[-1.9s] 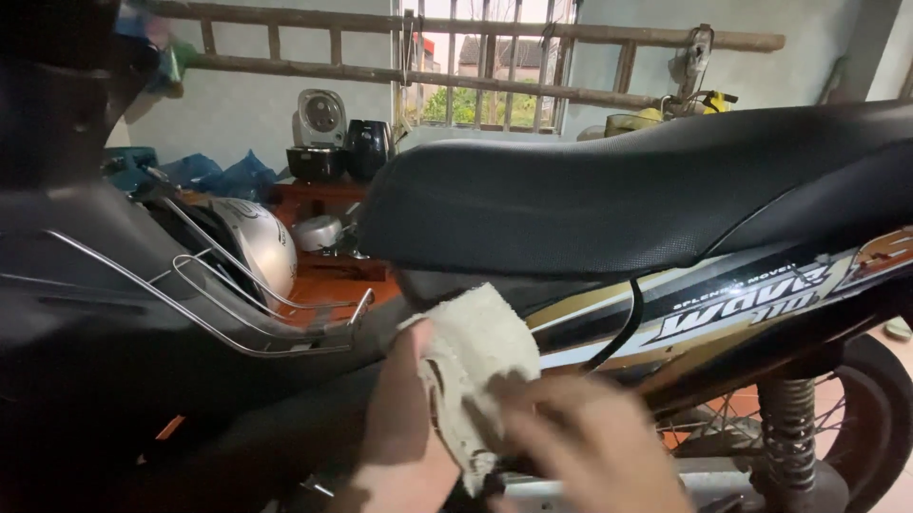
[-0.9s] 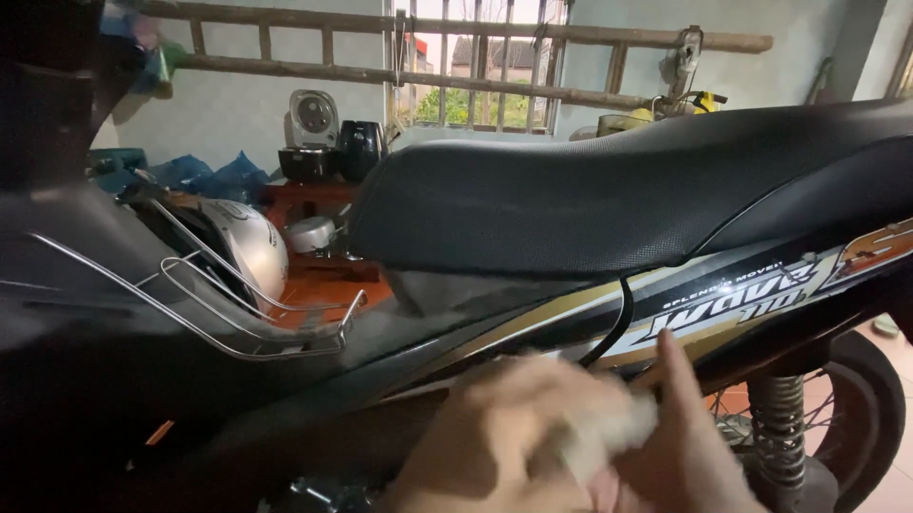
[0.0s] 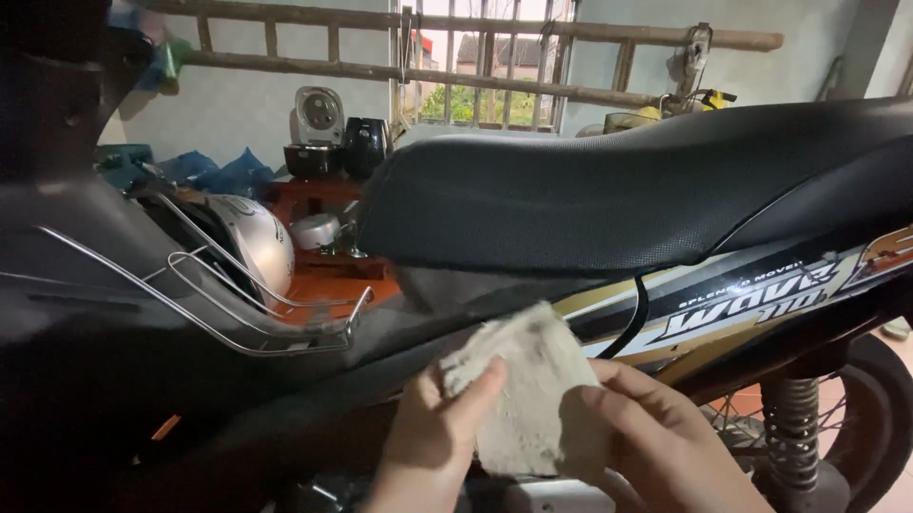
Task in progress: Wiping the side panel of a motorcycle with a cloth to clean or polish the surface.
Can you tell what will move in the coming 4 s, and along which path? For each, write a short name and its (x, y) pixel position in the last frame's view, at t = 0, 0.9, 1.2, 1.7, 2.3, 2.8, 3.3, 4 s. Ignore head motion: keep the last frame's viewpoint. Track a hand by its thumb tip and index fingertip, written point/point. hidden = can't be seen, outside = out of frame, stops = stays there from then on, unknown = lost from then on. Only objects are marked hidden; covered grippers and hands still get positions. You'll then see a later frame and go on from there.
off-white cleaning cloth: (528, 396) (389, 338) (345, 424) (424, 391) (406, 399) (372, 420) (351, 432) (454, 384)
left hand: (490, 387)/(502, 352) (370, 358)/(379, 330) (384, 436)/(393, 391) (451, 411)/(455, 355) (442, 417)/(441, 363) (414, 423)/(421, 377) (406, 431)/(393, 385) (486, 401)/(476, 341)
right hand: (576, 391)/(554, 378) (643, 356)/(683, 302) (629, 370)/(670, 302) (614, 379)/(671, 283) (587, 428)/(652, 292) (587, 449)/(652, 294) stops

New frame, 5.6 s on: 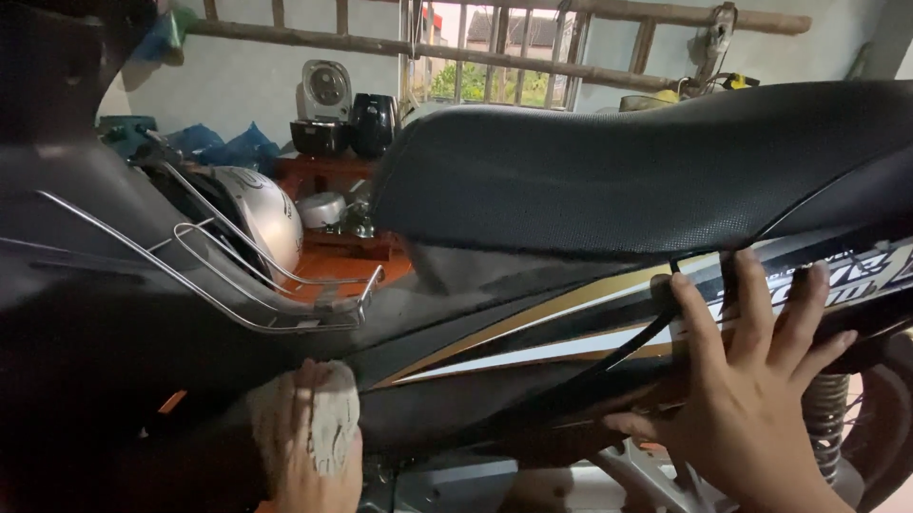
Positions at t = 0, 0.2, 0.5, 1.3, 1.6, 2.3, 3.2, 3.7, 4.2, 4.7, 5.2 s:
off-white cleaning cloth: (307, 419) (423, 387) (451, 376) (397, 398) (412, 394) (419, 392) (445, 435) (484, 452) (488, 463) (468, 450) (221, 363)
left hand: (357, 414)/(352, 361) (445, 361)/(434, 335) (491, 405)/(489, 337) (415, 451)/(434, 372) (466, 430)/(451, 346) (447, 401)/(453, 369) (490, 453)/(495, 402) (524, 485)/(532, 420) (531, 490)/(547, 440) (496, 474)/(534, 442) (234, 345)/(206, 327)

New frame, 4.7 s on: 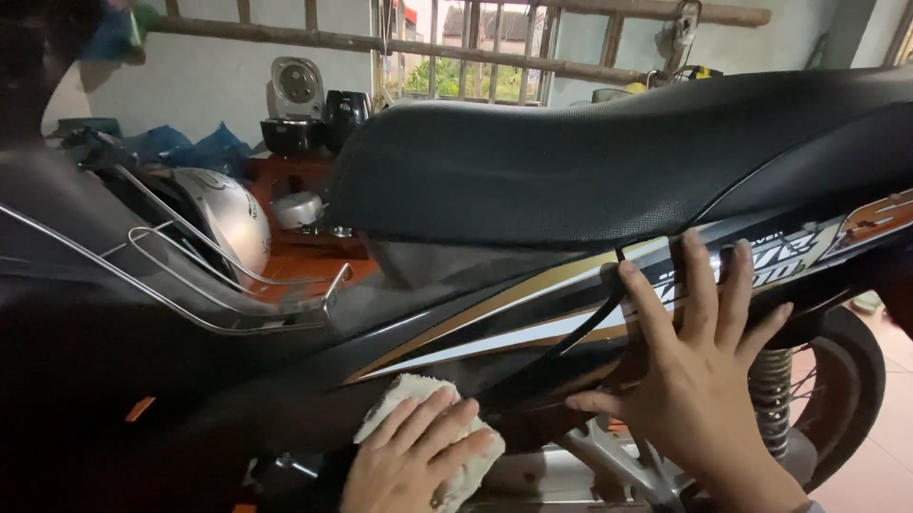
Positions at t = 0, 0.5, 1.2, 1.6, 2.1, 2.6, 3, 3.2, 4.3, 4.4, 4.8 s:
off-white cleaning cloth: (429, 437) (180, 364) (381, 377) (389, 364) (527, 358) (533, 370) (516, 387) (326, 295) (357, 410) (387, 391) (302, 417)
left hand: (458, 459)/(493, 427) (193, 345)/(164, 328) (436, 390)/(414, 334) (415, 368)/(415, 317) (463, 327)/(541, 340) (485, 349)/(516, 344) (471, 331)/(528, 322) (321, 296)/(326, 290) (413, 412)/(399, 370) (443, 390)/(426, 345) (354, 411)/(337, 367)
right hand: (570, 410)/(624, 267) (572, 411)/(623, 268) (570, 411)/(636, 264) (572, 412)/(634, 264) (503, 420)/(519, 382) (531, 380)/(527, 404) (555, 388)/(525, 379) (643, 329)/(645, 289) (569, 403)/(638, 259) stops

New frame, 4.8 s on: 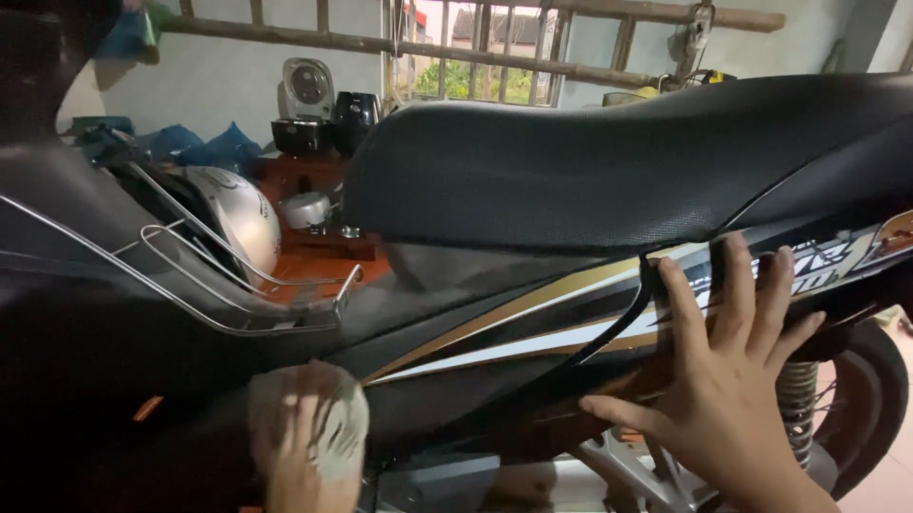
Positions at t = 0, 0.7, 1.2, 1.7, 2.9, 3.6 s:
off-white cleaning cloth: (310, 420) (413, 381) (375, 409) (437, 436) (533, 416) (369, 387)
left hand: (361, 415)/(345, 370) (434, 399)/(431, 342) (408, 413)/(388, 372) (478, 454)/(487, 411) (554, 431)/(564, 385) (391, 352)/(400, 359)
right hand: (584, 410)/(659, 259) (588, 416)/(662, 266) (587, 416)/(658, 267) (585, 414)/(659, 267) (584, 402)/(654, 267) (596, 391)/(664, 247)

